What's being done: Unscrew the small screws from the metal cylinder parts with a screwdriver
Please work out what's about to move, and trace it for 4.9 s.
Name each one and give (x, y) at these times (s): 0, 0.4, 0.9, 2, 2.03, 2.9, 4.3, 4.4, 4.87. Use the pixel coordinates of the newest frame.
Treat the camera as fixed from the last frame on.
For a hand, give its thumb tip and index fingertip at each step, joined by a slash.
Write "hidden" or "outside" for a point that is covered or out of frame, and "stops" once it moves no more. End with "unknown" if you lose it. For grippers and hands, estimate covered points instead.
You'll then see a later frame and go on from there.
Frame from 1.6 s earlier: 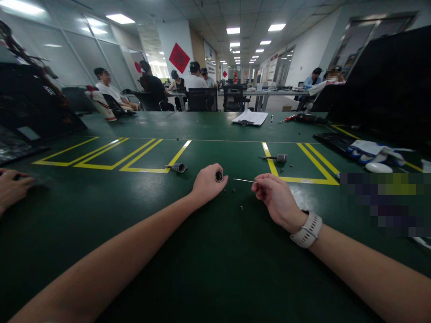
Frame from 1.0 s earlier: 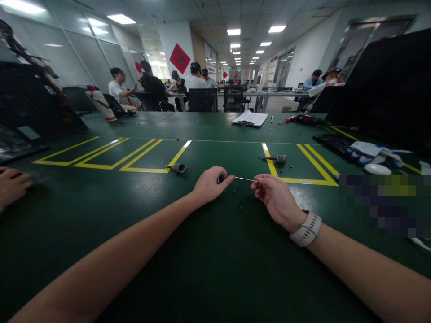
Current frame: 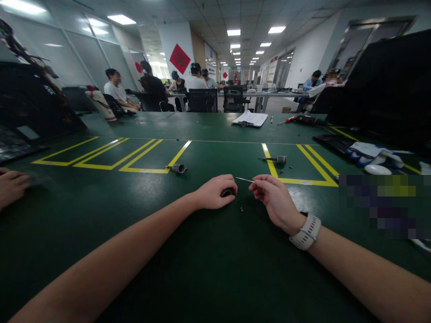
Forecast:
small screwdriver with purple handle: (255, 182) (254, 182) (243, 188) (221, 187) (221, 187) (255, 161) (266, 159) (267, 159) (270, 151)
metal cylinder part with shaft: (226, 192) (225, 192) (222, 193) (220, 196) (220, 196) (253, 169) (262, 165) stops
metal cylinder part with shaft: (178, 169) (178, 169) (178, 169) (178, 169) (178, 169) (176, 168) (213, 231) (228, 252) (229, 261)
left hand: (233, 198)/(237, 196) (237, 188)/(239, 191) (220, 164)/(225, 170) (215, 162)/(219, 169) (214, 161)/(218, 168) (178, 158)/(180, 161) (224, 237)/(225, 224) (239, 262)/(239, 243) (240, 292)/(245, 241)
right hand: (254, 180)/(255, 180) (247, 182)/(243, 181) (235, 194)/(234, 188) (215, 205)/(215, 195) (216, 204)/(215, 195) (252, 171)/(249, 168) (260, 167)/(259, 164) (261, 167)/(259, 164) (261, 150)/(258, 148)

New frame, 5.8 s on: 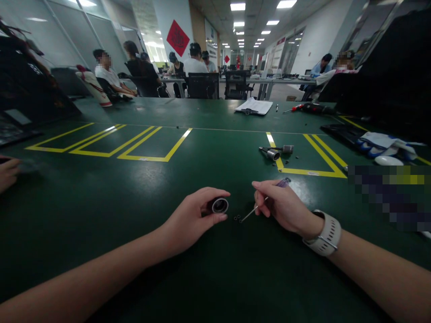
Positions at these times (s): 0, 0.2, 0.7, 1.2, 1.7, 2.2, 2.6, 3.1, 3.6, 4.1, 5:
small screwdriver with purple handle: (266, 199) (266, 200) (267, 198) (274, 203) (268, 210) (265, 214) (265, 214) (267, 211) (258, 210) (250, 214) (252, 240)
metal cylinder part with shaft: (218, 206) (219, 203) (222, 199) (221, 197) (223, 201) (221, 200) (221, 199) (218, 203) (215, 191) (214, 188) (220, 203)
left hand: (225, 218)/(231, 198) (223, 215)/(230, 193) (225, 210)/(228, 187) (224, 206)/(226, 186) (226, 210)/(228, 189) (225, 210)/(228, 188) (224, 208)/(226, 188) (220, 211)/(230, 193) (221, 200)/(219, 181) (218, 193)/(214, 178) (224, 207)/(224, 192)
right hand: (252, 183)/(260, 205) (251, 183)/(259, 205) (254, 180)/(258, 200) (264, 182)/(261, 205) (258, 195)/(250, 216) (251, 198)/(247, 220) (250, 201)/(248, 223) (244, 198)/(255, 219) (241, 197)/(236, 215) (232, 207)/(233, 225) (234, 229)/(233, 239)

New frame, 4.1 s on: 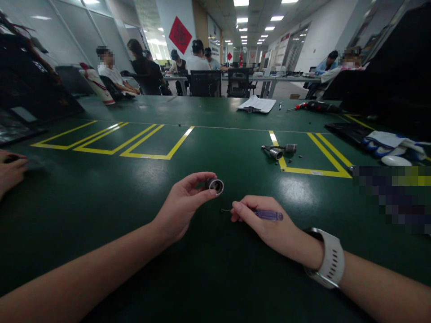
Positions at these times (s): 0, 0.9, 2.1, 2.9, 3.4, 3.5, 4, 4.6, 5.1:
small screwdriver with purple handle: (252, 213) (254, 239) (270, 202) (266, 225) (265, 239) (264, 240) (261, 247) (267, 205) (261, 235)
metal cylinder part with shaft: (215, 187) (222, 201) (220, 207) (222, 204) (225, 207) (225, 208) (222, 212) (220, 202) (223, 200)
left hand: (220, 191)/(216, 176) (226, 205)/(226, 191) (226, 208)/(228, 197) (225, 207)/(223, 194) (228, 209)/(231, 194) (229, 211)/(232, 196) (224, 209)/(234, 199) (222, 208)/(223, 191) (227, 208)/(223, 190)
right hand: (234, 205)/(234, 223) (236, 228)/(235, 237) (258, 184)/(258, 207) (248, 209)/(252, 231) (247, 229)/(237, 237) (245, 227)/(236, 236) (240, 236)/(234, 243) (250, 188)/(250, 210) (243, 220)/(247, 240)

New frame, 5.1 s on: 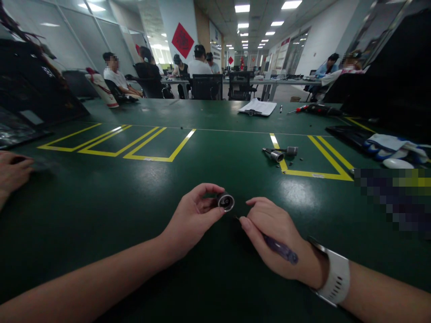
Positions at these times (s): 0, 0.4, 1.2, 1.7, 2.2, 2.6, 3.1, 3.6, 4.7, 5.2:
small screwdriver with purple handle: (263, 237) (270, 252) (262, 257) (260, 258) (258, 257) (276, 223) (274, 181) (266, 181) (266, 185) (266, 189)
metal cylinder part with shaft: (226, 202) (228, 206) (229, 214) (227, 214) (227, 213) (221, 201) (229, 171) (230, 168) (234, 176) (235, 176)
left hand: (229, 210)/(225, 192) (231, 212)/(227, 197) (227, 216)/(229, 212) (227, 214)/(228, 211) (226, 214)/(229, 211) (224, 204)/(230, 192) (236, 181)/(233, 166) (238, 173)/(232, 171) (242, 176)/(237, 177) (241, 177)/(238, 178)
right hand: (245, 222)/(249, 241) (252, 238)/(243, 247) (241, 242)/(235, 248) (239, 243)/(232, 248) (239, 242)/(233, 250) (258, 211)/(254, 227) (263, 177)/(262, 179) (270, 173)/(256, 176) (263, 180)/(257, 184) (259, 184)/(254, 189)

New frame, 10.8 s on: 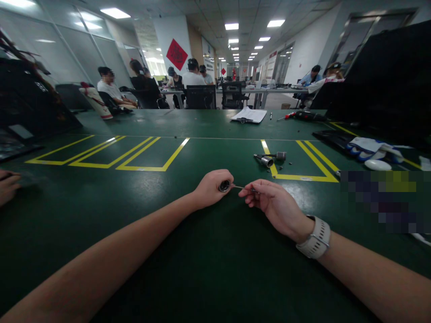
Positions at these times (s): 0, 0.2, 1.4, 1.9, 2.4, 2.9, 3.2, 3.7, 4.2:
right hand: (252, 185)/(248, 189) (253, 184)/(249, 188) (248, 189)/(243, 194) (253, 183)/(249, 188) (252, 186)/(248, 190) (249, 191)/(243, 197) (252, 186)/(248, 190) (249, 192)/(243, 200) (254, 185)/(250, 189)

